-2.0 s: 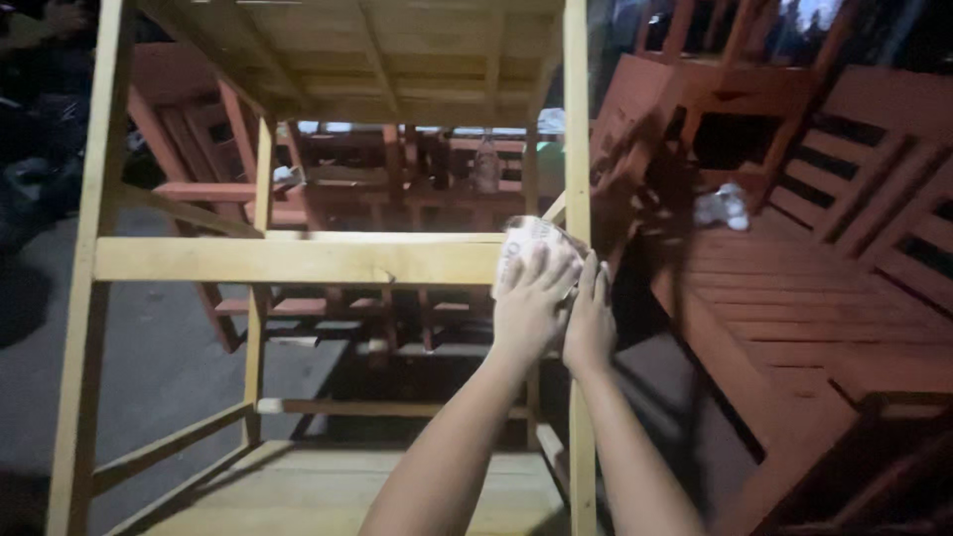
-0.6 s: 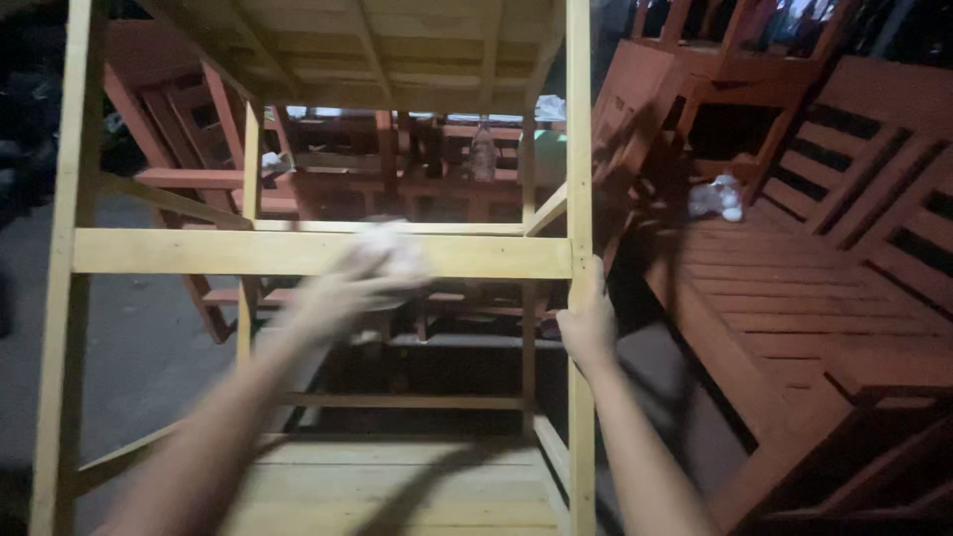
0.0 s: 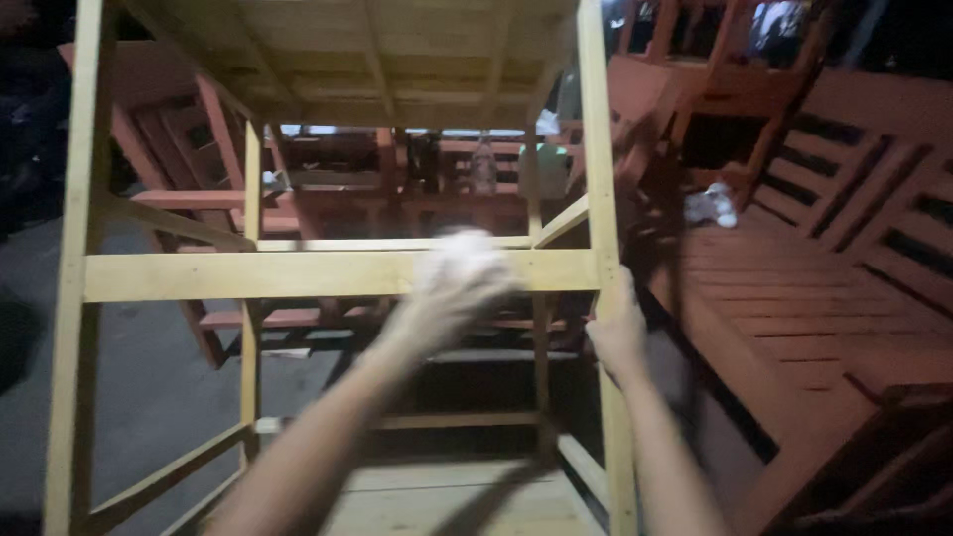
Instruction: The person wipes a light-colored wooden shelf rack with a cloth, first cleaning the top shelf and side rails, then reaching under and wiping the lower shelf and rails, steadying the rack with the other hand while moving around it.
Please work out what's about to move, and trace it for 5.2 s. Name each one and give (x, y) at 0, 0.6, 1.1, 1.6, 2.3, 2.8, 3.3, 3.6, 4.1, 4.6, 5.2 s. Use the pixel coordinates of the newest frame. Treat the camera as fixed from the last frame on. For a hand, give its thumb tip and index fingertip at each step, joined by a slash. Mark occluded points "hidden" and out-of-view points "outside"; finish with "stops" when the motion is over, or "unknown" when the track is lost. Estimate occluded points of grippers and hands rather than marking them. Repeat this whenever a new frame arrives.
white-backed reddish sandpaper sheet: (465, 266) (529, 263) (564, 270) (484, 272) (547, 276) (173, 274) (134, 272) (321, 274) (298, 282) (136, 286) (162, 255)
left hand: (472, 312)/(518, 279) (560, 314)/(593, 264) (563, 318)/(605, 280) (478, 333)/(517, 299) (540, 343)/(554, 318) (256, 285)/(237, 241) (190, 266)/(188, 242) (352, 283)/(347, 248) (307, 290)/(303, 249) (191, 298)/(157, 244) (203, 251)/(199, 208)
right hand: (598, 307)/(606, 257) (600, 308)/(610, 270) (598, 308)/(620, 255) (599, 313)/(622, 253) (603, 313)/(622, 267) (580, 308)/(617, 244) (489, 289)/(472, 241) (445, 301)/(447, 246) (453, 301)/(453, 245) (425, 304)/(433, 233) (408, 289)/(399, 239)

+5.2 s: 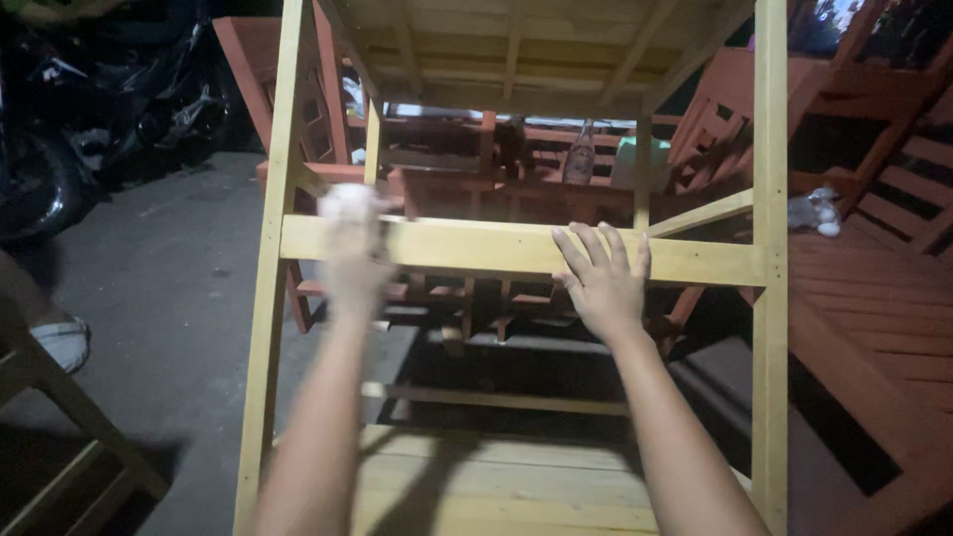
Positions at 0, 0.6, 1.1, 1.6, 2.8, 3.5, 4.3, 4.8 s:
white-backed reddish sandpaper sheet: (354, 217) (292, 220) (302, 223) (399, 222) (435, 243) (349, 228) (306, 215) (589, 233)
left hand: (386, 217)/(391, 176) (325, 208)/(323, 179) (317, 213)/(299, 171) (416, 222)/(406, 198) (443, 271)/(434, 230) (353, 262)/(359, 217) (349, 225)/(357, 208) (593, 274)/(610, 252)
right hand: (551, 270)/(550, 220) (554, 272)/(548, 230) (557, 278)/(546, 240) (560, 278)/(567, 230) (557, 270)/(555, 228) (555, 273)/(552, 231) (561, 275)/(559, 232) (638, 280)/(653, 226)

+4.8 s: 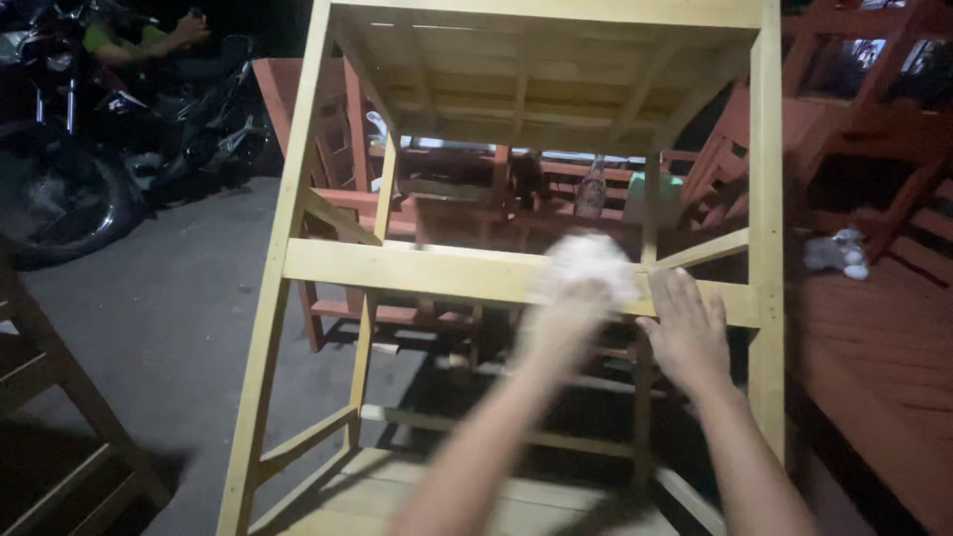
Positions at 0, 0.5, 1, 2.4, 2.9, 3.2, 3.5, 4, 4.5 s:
white-backed reddish sandpaper sheet: (587, 272) (593, 271) (571, 278) (685, 321) (689, 310) (708, 314) (612, 304) (610, 287) (740, 327)
left hand: (589, 313)/(607, 291) (601, 314)/(630, 287) (605, 296)/(611, 275) (410, 252)/(397, 248) (406, 254)/(397, 247) (411, 259)/(402, 249) stops
right hand: (638, 320)/(654, 266) (659, 325)/(675, 274) (646, 345)/(681, 255) (642, 306)/(639, 278) (653, 302)/(660, 268) (641, 341)/(653, 300) (591, 306)/(595, 275) (583, 291)/(580, 263) (710, 325)/(707, 295)

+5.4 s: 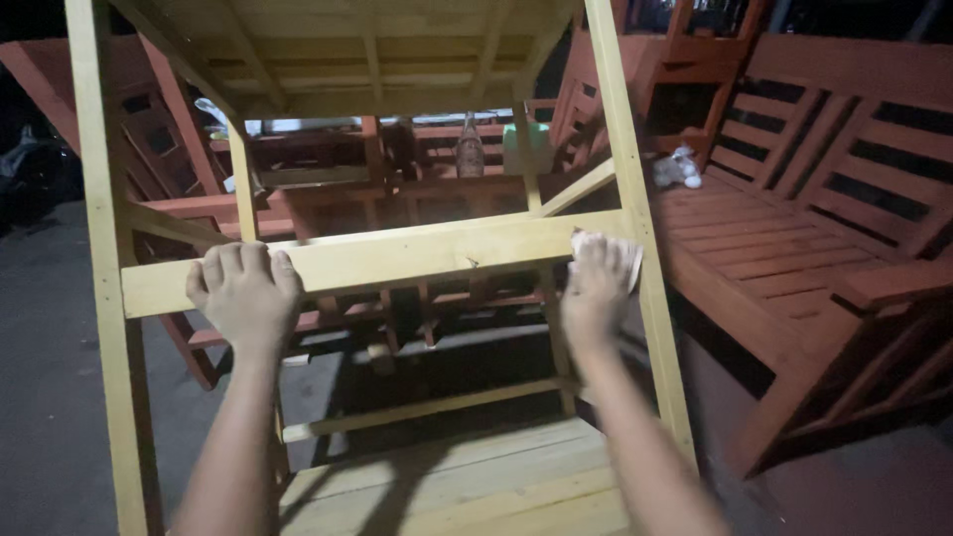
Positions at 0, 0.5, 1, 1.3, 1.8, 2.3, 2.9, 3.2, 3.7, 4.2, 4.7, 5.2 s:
white-backed reddish sandpaper sheet: (608, 259) (611, 248) (459, 254) (437, 254) (578, 229) (448, 241) (269, 259) (606, 226) (539, 290) (557, 272) (496, 281) (461, 288)
left hand: (284, 246)/(261, 248) (290, 248)/(268, 240) (274, 260)/(268, 241) (281, 262)/(273, 243) (279, 264)/(275, 241) (177, 276)/(170, 249) (172, 280)/(169, 252) (165, 277)/(164, 247) (372, 238)/(360, 207) (433, 231)/(423, 211) (438, 240)/(421, 221) (441, 242)/(425, 208)
right hand: (579, 260)/(587, 229) (577, 244)/(585, 215) (433, 260)/(424, 259) (398, 253)/(409, 219) (554, 211)/(557, 197) (416, 239)/(421, 246) (239, 265)/(230, 248) (577, 210)/(571, 210) (542, 273)/(534, 260) (586, 212)/(570, 195) (549, 241)/(533, 227) (512, 235)/(501, 222)

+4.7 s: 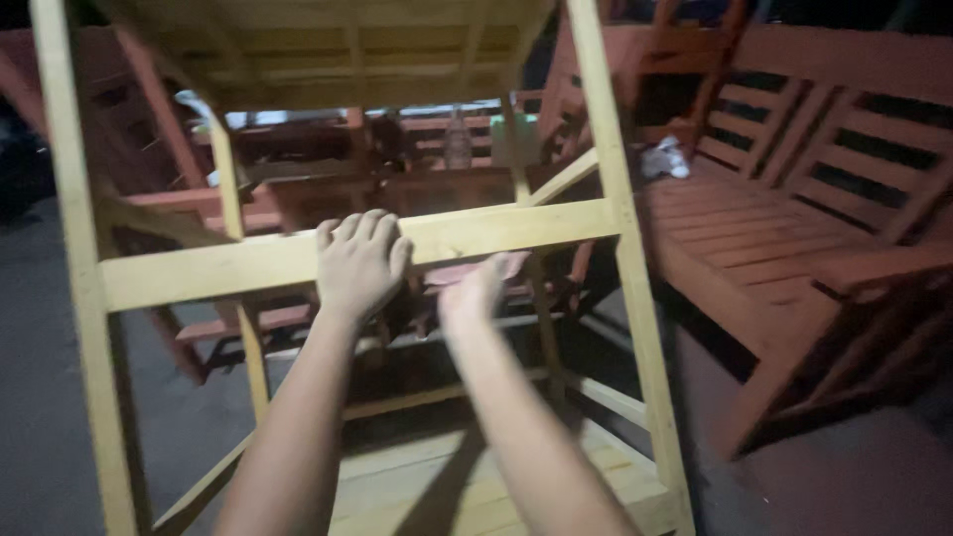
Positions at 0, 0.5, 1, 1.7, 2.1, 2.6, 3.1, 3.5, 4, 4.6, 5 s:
white-backed reddish sandpaper sheet: (476, 271) (441, 278) (427, 284) (366, 350) (271, 365) (276, 309) (219, 316) (357, 291) (453, 268) (371, 273) (131, 316)
left hand: (416, 230)/(399, 212) (418, 232)/(402, 198) (412, 241)/(403, 204) (306, 328)/(315, 297) (263, 335)/(244, 315) (218, 280)/(243, 255) (140, 249)/(204, 224) (237, 272)/(268, 245) (387, 237)/(405, 225) (315, 228)/(332, 212) (112, 254)/(140, 234)
right hand: (528, 230)/(513, 217) (490, 225)/(480, 212) (463, 224)/(446, 211) (348, 322)/(376, 306) (323, 298)/(370, 235) (419, 298)/(372, 226) (399, 304)/(366, 220) (441, 291)/(377, 223) (519, 275)/(484, 203) (475, 254)/(485, 201) (481, 254)/(489, 204)

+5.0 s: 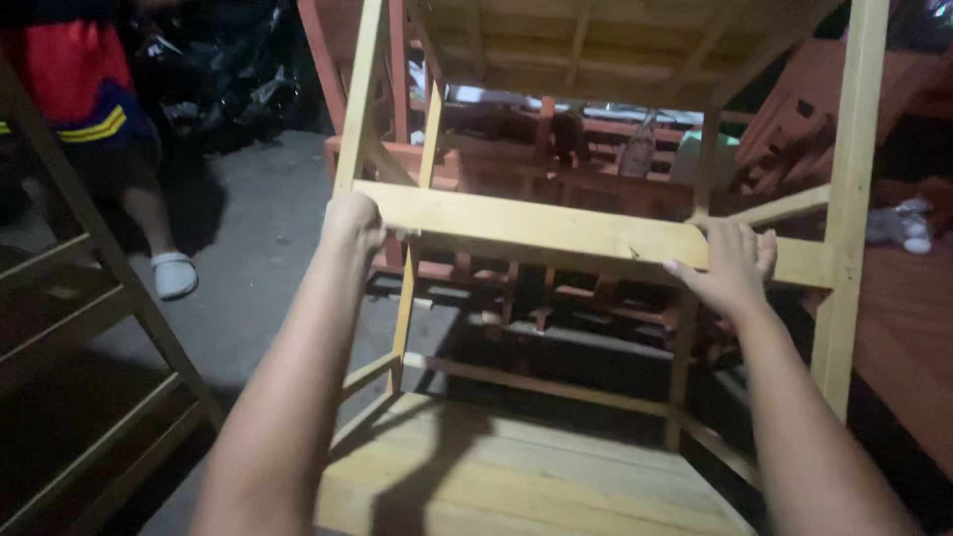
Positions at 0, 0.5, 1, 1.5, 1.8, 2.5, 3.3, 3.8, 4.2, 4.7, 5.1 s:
white-backed reddish sandpaper sheet: (372, 231) (415, 231) (423, 230) (544, 227) (423, 193) (511, 232) (541, 233) (697, 245) (732, 248) (566, 254) (472, 331)
left hand: (377, 179)/(395, 169) (453, 224)/(441, 194) (441, 251)/(443, 206) (557, 284)/(568, 216) (449, 175)/(450, 145) (521, 260)/(573, 247) (531, 268)/(575, 236) (742, 260)/(740, 216) (730, 285)/(779, 250) (574, 295)/(592, 253) (480, 362)/(480, 329)
right hand: (660, 264)/(686, 215) (585, 268)/(602, 213) (584, 269)/(602, 214) (670, 266)/(688, 227) (765, 298)/(822, 230) (814, 318)/(846, 244) (799, 324)/(852, 260) (791, 318)/(848, 256) (797, 317)/(852, 251) (793, 313)/(855, 247) (785, 313)/(841, 252)

